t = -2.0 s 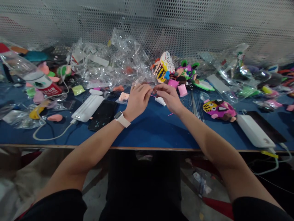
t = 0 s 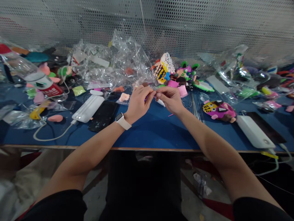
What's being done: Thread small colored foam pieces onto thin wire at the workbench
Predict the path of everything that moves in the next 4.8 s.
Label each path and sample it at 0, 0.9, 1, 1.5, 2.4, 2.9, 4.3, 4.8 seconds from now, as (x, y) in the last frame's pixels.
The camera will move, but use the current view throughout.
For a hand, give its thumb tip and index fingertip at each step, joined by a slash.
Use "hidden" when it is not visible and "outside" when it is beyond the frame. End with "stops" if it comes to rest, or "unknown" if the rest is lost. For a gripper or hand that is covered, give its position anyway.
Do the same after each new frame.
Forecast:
thin silver wire: (151, 69) (147, 65) (147, 65) (146, 65) (150, 68) (155, 90) stops

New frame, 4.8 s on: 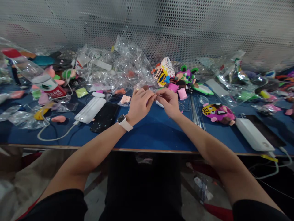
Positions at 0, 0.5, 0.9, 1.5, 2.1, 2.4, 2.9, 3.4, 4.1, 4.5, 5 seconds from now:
thin silver wire: (156, 93) (157, 93) (149, 70) (159, 98) (174, 77) (172, 77) (165, 78) (157, 81) (155, 91) (157, 92) (157, 93)
left hand: (156, 96)/(154, 100) (157, 96)/(154, 101) (154, 93)/(152, 100) (159, 103)/(156, 106) (157, 103)/(154, 109) (157, 103)/(152, 108) (156, 102)/(150, 107) (157, 100)/(152, 107) (154, 92)/(155, 91) (155, 95)/(158, 92) (156, 95)/(156, 94)
right hand: (156, 98)/(156, 95) (157, 99)/(158, 98) (156, 97)/(156, 95) (158, 106)/(159, 107) (157, 108)/(156, 109) (157, 108)/(155, 108) (157, 107)/(157, 108) (158, 106)/(158, 108) (156, 94)/(155, 94) (157, 96)/(156, 96) (159, 97)/(156, 99)

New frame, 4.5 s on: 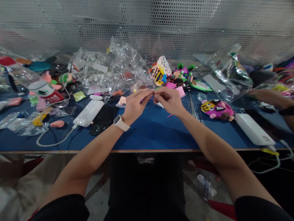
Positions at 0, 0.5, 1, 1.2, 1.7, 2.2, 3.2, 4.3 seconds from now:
thin silver wire: (153, 92) (153, 93) (154, 93) (155, 93) (153, 94) (155, 90) (159, 87) (159, 91)
left hand: (151, 95)/(155, 92) (152, 95)/(153, 94) (155, 93)/(153, 97) (151, 93)/(153, 95) (154, 98)/(149, 90) (149, 94)/(144, 87) (155, 95)/(155, 88) (156, 95)/(159, 94)
right hand: (154, 96)/(153, 96) (155, 97)/(153, 99) (158, 97)/(154, 99) (158, 93)/(157, 96) (158, 96)/(155, 96) (166, 93)/(163, 91) (165, 91)/(161, 90) (163, 92)/(156, 90)

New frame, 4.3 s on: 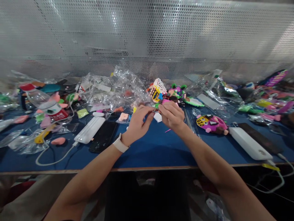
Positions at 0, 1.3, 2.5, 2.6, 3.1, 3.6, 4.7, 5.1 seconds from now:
thin silver wire: (156, 109) (154, 107) (160, 102) (157, 101) (148, 117) (141, 110) (152, 105) (150, 100)
left hand: (154, 113)/(157, 112) (154, 112)/(155, 109) (155, 102)/(155, 109) (146, 94)/(150, 101) (158, 103)/(157, 106) (154, 103)/(152, 108) (151, 104)/(150, 111) (152, 108)/(155, 104)
right hand: (160, 110)/(154, 108) (156, 107)/(151, 108) (163, 101)/(158, 103) (164, 99)/(159, 104) (159, 103)/(158, 111) (155, 106)/(153, 109) (155, 109)/(152, 111) (155, 107)/(154, 107)

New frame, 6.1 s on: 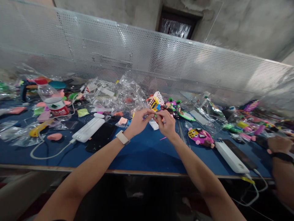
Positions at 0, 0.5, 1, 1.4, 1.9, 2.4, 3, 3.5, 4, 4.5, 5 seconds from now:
left hand: (154, 114)/(156, 114) (154, 118)/(155, 116) (153, 119)/(154, 117) (154, 113)/(152, 117) (153, 113)/(151, 117) (150, 108)/(150, 117) (139, 100)/(147, 111) (151, 115)/(155, 111) (151, 116)/(154, 115) (155, 120)/(154, 117) (151, 108)/(150, 117)

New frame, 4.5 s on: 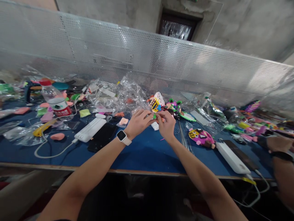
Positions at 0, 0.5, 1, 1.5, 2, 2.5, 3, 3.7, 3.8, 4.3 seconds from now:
left hand: (155, 121)/(154, 117) (151, 109)/(150, 118) (152, 114)/(152, 116) (154, 111)/(149, 120) (153, 116)/(151, 120) (149, 110)/(147, 117) (144, 109)/(148, 107) (151, 116)/(155, 113) (151, 116)/(155, 113) (154, 115)/(155, 115)
right hand: (157, 114)/(155, 115) (155, 115)/(154, 116) (152, 115)/(151, 119) (154, 116)/(154, 117) (153, 116)/(153, 123) (154, 118)/(152, 121) (158, 113)/(156, 117) (156, 115)/(154, 116) stops

